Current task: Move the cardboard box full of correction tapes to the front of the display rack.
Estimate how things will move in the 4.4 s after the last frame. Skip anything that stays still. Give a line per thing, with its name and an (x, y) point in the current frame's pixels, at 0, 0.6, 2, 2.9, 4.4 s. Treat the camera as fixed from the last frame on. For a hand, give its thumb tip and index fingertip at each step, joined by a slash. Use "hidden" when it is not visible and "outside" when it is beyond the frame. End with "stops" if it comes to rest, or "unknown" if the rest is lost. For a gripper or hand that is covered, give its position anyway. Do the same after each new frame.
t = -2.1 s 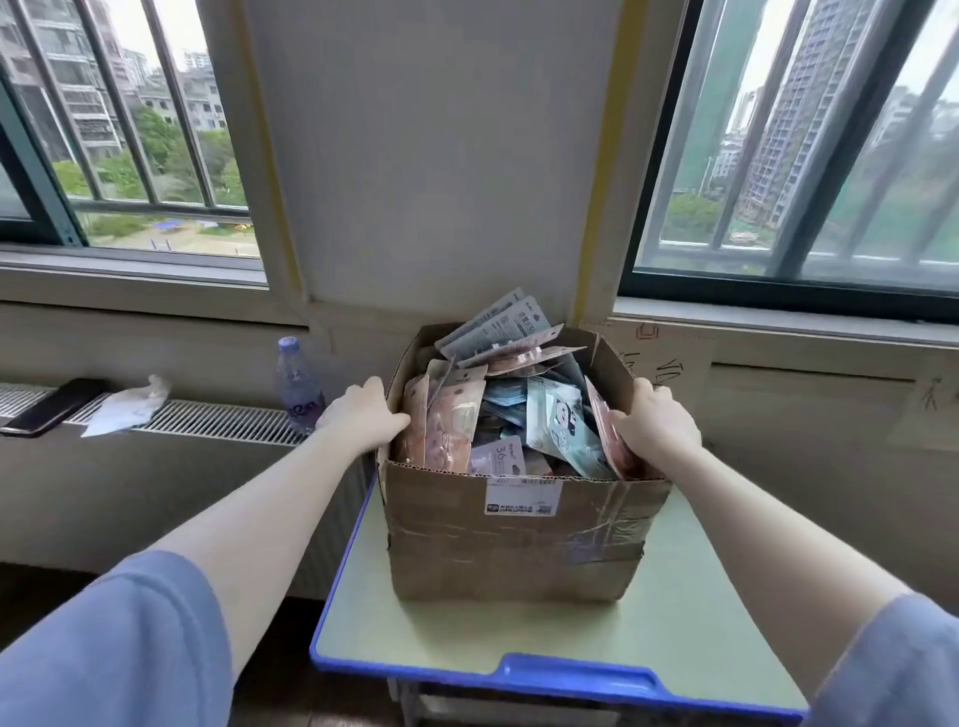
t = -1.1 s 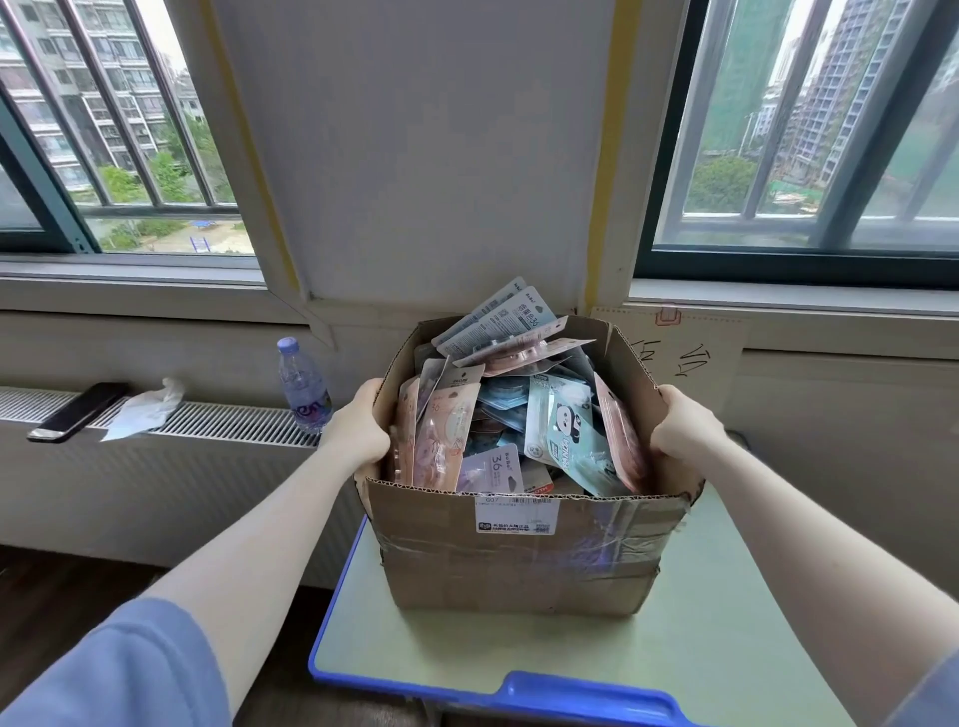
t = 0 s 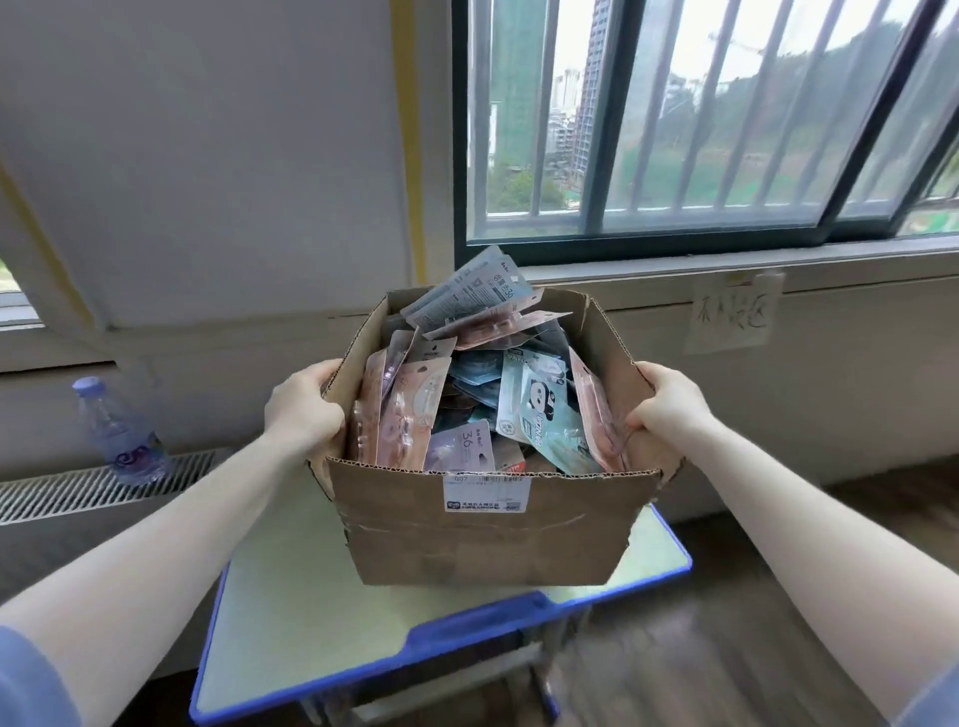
cardboard box of correction tapes: (491, 438) (805, 479) outside outside outside
left hand: (333, 412)/(347, 358) (642, 415)/(662, 369) outside outside outside
right hand: (641, 418)/(618, 372) outside outside outside outside

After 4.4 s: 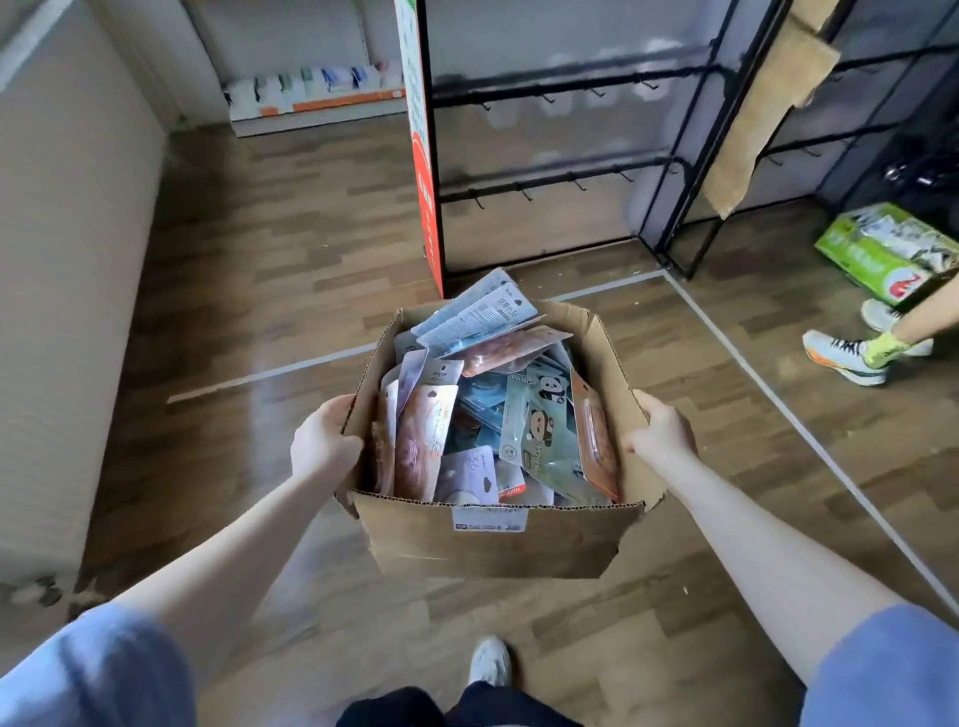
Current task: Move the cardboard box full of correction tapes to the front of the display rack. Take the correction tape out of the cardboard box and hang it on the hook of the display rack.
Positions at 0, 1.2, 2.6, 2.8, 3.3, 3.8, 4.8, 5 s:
cardboard box of correction tapes: (499, 444) (602, 179) (580, 267) (578, 274) (580, 280) (575, 275) stops
left hand: (354, 440)/(368, 396) (528, 175)/(524, 162) (541, 286)/(534, 277) (540, 297)/(532, 288) (546, 308)/(535, 302) (541, 298)/(530, 296) (570, 285)/(558, 268) (571, 289)/(555, 275)
right hand: (632, 441)/(632, 389) (672, 177)/(671, 160) (626, 268)/(623, 258) (623, 276)/(620, 265) (622, 281)/(620, 271) (617, 276)/(617, 266) (609, 281)/(600, 270) (606, 285)/(596, 270)

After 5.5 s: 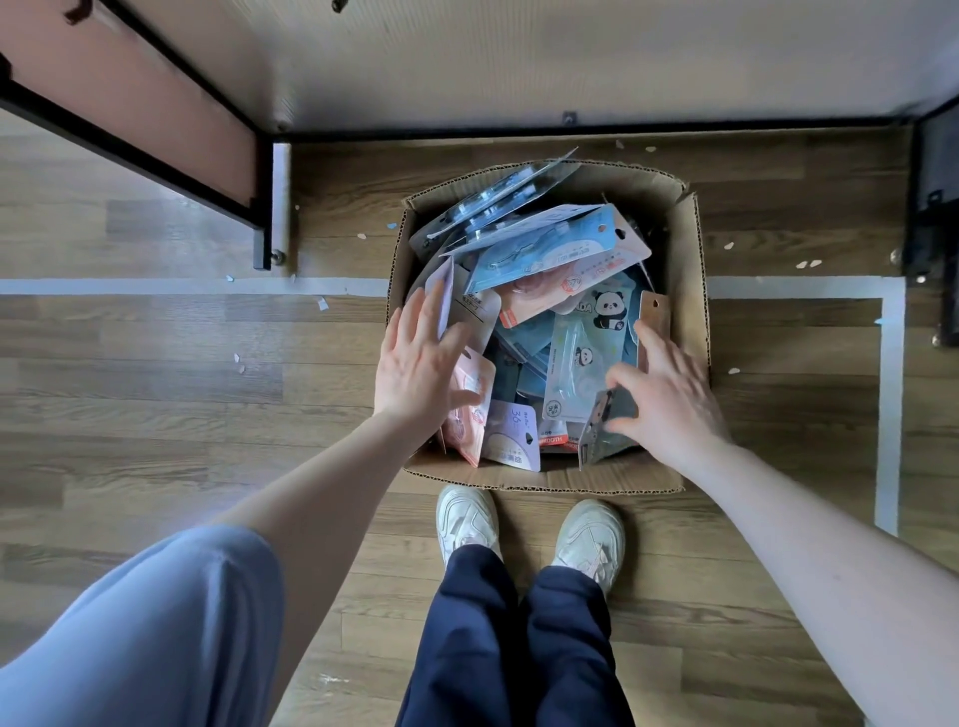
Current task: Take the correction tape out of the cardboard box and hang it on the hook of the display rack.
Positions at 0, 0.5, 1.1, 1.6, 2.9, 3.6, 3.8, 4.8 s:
pink correction tape pack: (468, 408) (473, 427) (477, 429) (470, 370) hidden hidden hidden hidden
teal panda correction tape pack: (602, 423) (602, 406) (603, 405) (635, 339) hidden hidden hidden hidden
left hand: (478, 398)/(458, 344) (475, 414)/(449, 386) (473, 413)/(449, 408) (472, 358)/(452, 355) unknown
right hand: (601, 427)/(611, 388) (614, 387)/(642, 383) (611, 385)/(628, 373) (639, 320)/(646, 314) unknown

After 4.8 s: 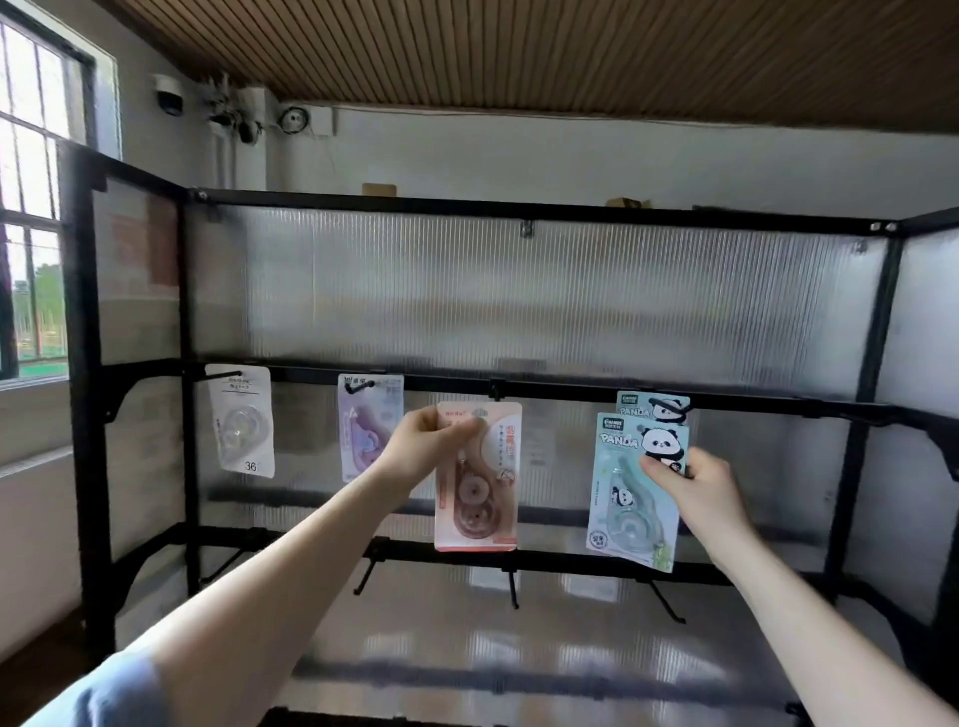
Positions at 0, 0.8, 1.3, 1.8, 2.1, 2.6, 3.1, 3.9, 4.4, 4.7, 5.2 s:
pink correction tape pack: (478, 475) (499, 452) (492, 456) (496, 451) stops
teal panda correction tape pack: (637, 490) (678, 460) (681, 466) (689, 460) (690, 457) (687, 468) (674, 469) (636, 450) (621, 450) (660, 453) (642, 450)
left hand: (478, 419)/(469, 431) (498, 395)/(495, 390) (490, 394)/(488, 400) (487, 393)/(482, 396) (480, 396)/(470, 396) (474, 406)/(466, 406) (481, 408)/(473, 408) (482, 411)/(476, 405) (486, 415)/(482, 415) (479, 417)/(457, 401) (468, 494)/(433, 461)
right hand: (638, 459)/(645, 465) (682, 421)/(684, 412) (691, 422)/(689, 425) (696, 403)/(696, 408) (697, 400)/(709, 411) (700, 406)/(704, 382) (691, 402)/(702, 393) (674, 412)/(660, 393) (666, 410)/(661, 388) (689, 425)/(701, 381) (698, 500)/(707, 459)

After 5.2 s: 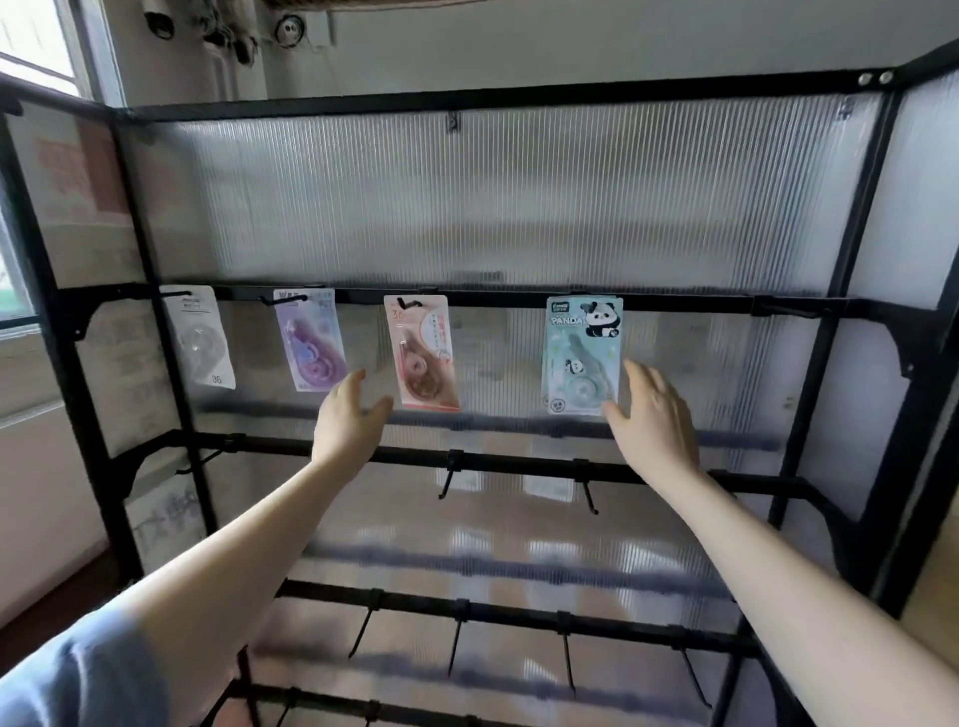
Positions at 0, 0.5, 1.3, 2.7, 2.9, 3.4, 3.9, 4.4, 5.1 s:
left hand: (387, 394)/(359, 366) (360, 520)/(336, 479) outside outside outside outside outside outside outside
right hand: (609, 398)/(627, 359) (535, 511)/(553, 477) outside outside outside outside outside outside outside

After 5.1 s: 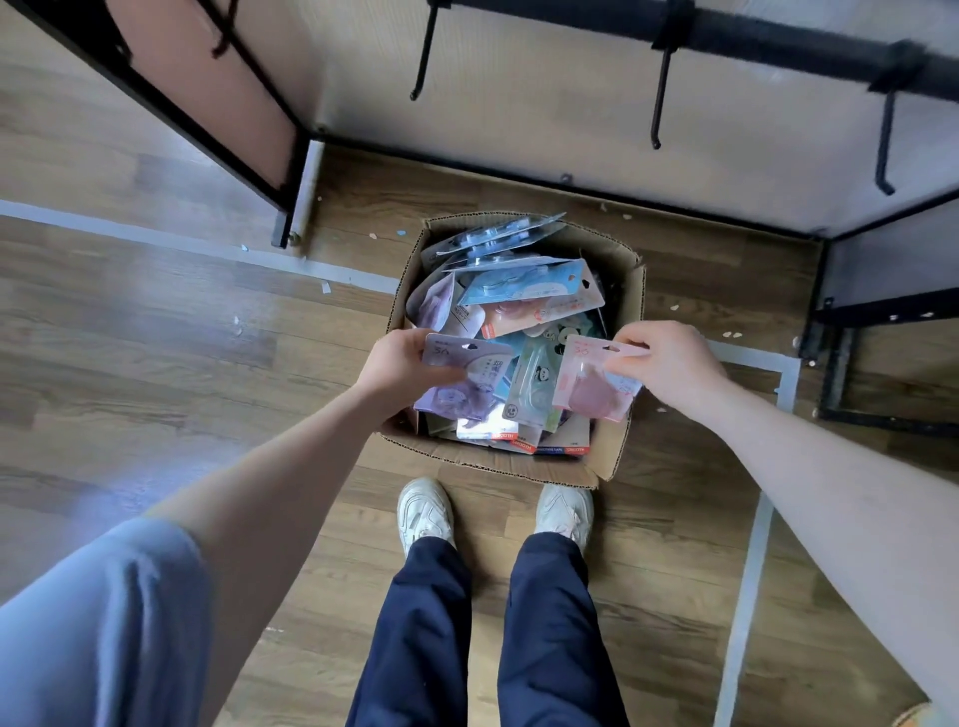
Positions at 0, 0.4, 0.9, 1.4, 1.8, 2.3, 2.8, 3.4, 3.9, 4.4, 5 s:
purple correction tape pack: (463, 378) (429, 306) (299, 84) hidden hidden hidden hidden hidden hidden hidden hidden
pink correction tape pack: (598, 378) (623, 318) (697, 61) hidden hidden hidden hidden hidden hidden hidden hidden
left hand: (464, 377)/(463, 356) (426, 311)/(422, 285) (296, 76)/outside unknown
right hand: (610, 362)/(611, 364) (636, 295)/(639, 304) outside unknown

